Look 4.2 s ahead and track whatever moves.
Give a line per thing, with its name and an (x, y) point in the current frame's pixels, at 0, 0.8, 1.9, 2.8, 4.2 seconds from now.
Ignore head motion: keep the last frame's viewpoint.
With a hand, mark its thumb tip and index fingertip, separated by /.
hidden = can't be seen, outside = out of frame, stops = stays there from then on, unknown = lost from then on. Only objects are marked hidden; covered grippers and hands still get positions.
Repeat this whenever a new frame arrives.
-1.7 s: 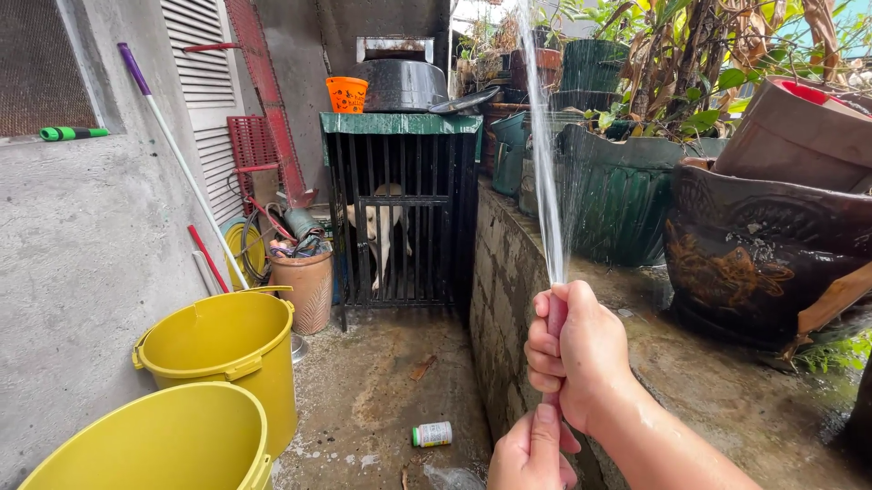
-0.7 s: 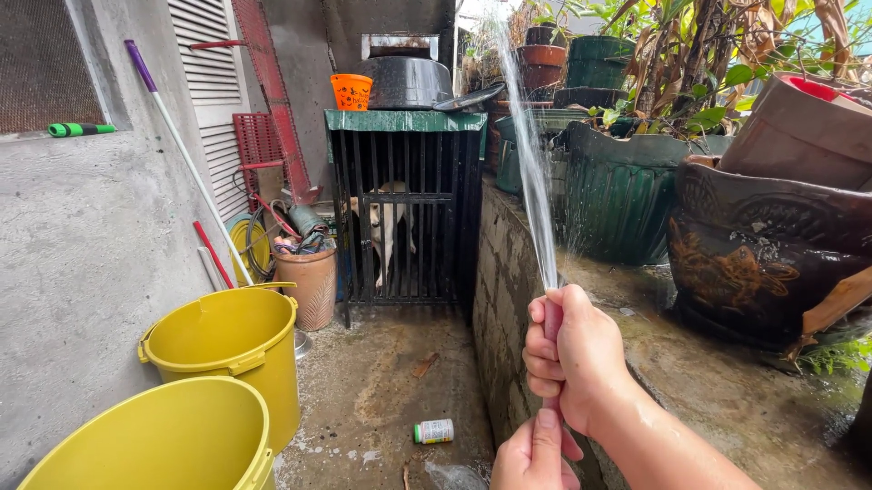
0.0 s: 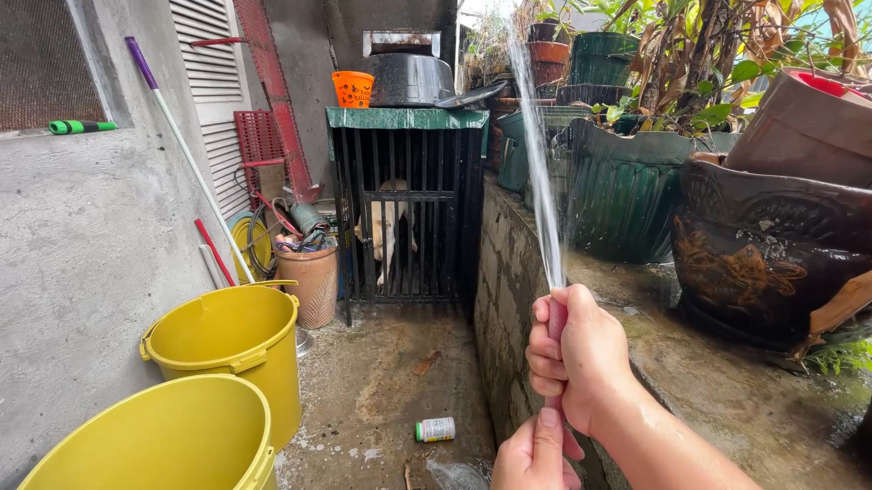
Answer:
pink garden hose: (555, 359) (552, 360) (529, 351) (521, 351) (515, 352)
left hand: (549, 401)/(576, 458) (546, 404)/(572, 462) (526, 394)/(550, 454) (517, 396)/(543, 450) (515, 397)/(539, 454)
right hand: (558, 301)/(547, 318) (554, 301)/(543, 321) (530, 295)/(518, 312) (519, 297)/(508, 310) (514, 298)/(502, 313)

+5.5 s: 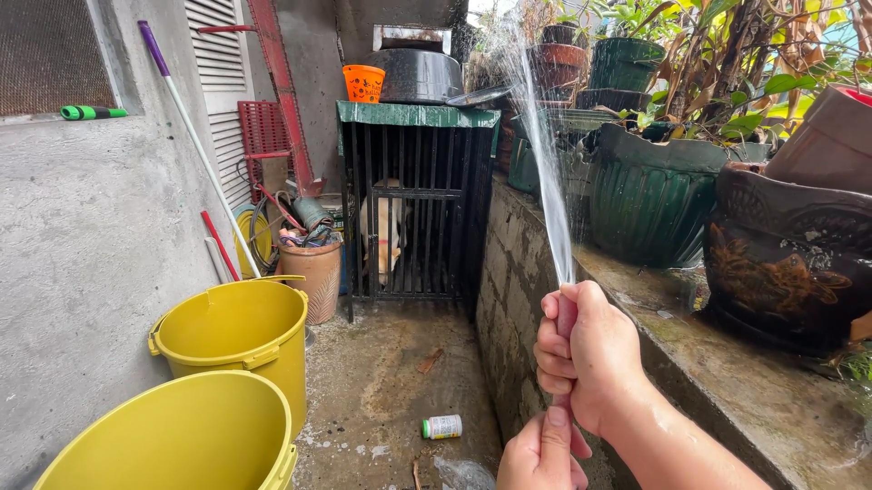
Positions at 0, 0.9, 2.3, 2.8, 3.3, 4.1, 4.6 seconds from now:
pink garden hose: (564, 357) (568, 358) (565, 362) (565, 363) (569, 363) (565, 368) (564, 377)
left hand: (556, 405)/(581, 458) (559, 404)/(584, 458) (556, 409)/(582, 461) (553, 411)/(580, 463) (559, 410)/(583, 464) (561, 413)/(588, 474) (560, 421)/(587, 483)
right hand: (567, 296)/(554, 315) (573, 297)/(559, 316) (568, 299)/(557, 319) (568, 303)/(558, 321) (578, 304)/(564, 324) (568, 306)/(555, 329) (566, 316)/(555, 338)

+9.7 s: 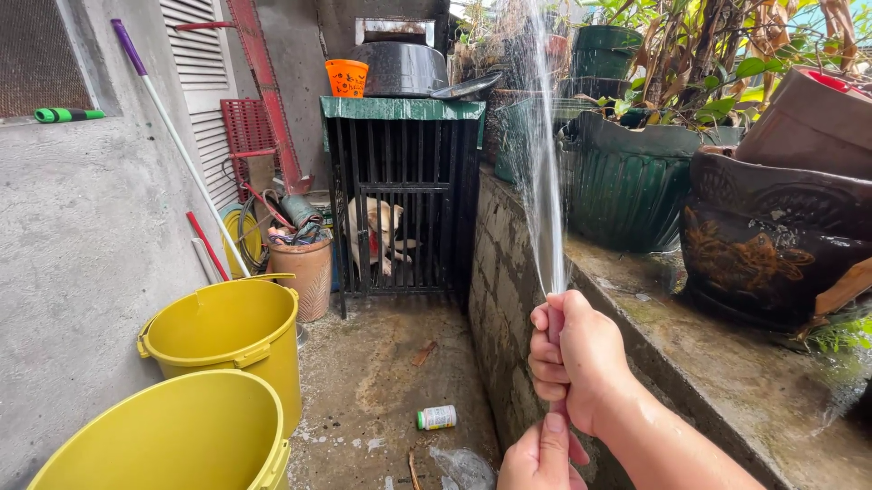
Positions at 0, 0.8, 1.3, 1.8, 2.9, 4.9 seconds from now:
pink garden hose: (556, 363) (561, 360) (559, 355) (567, 355) outside hidden
left hand: (554, 406)/(581, 466) (558, 402)/(584, 458) (556, 395)/(583, 453) (562, 395)/(594, 451) outside unknown
right hand: (553, 304)/(545, 325) (559, 301)/(551, 321) (558, 297)/(551, 318) (566, 296)/(558, 316) (613, 425)/(605, 462) unknown

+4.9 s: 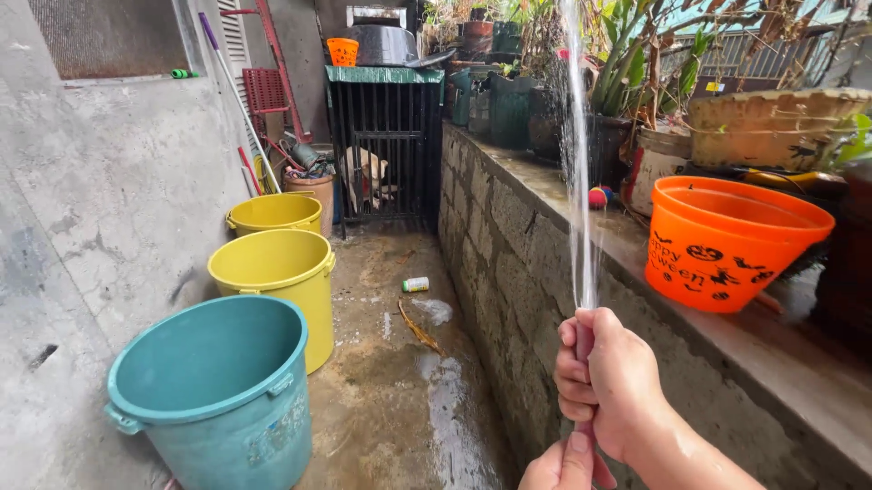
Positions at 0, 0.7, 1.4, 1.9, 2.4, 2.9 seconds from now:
pink garden hose: (583, 381) outside outside outside outside outside
right hand: (582, 322)/(572, 345) outside outside outside outside outside

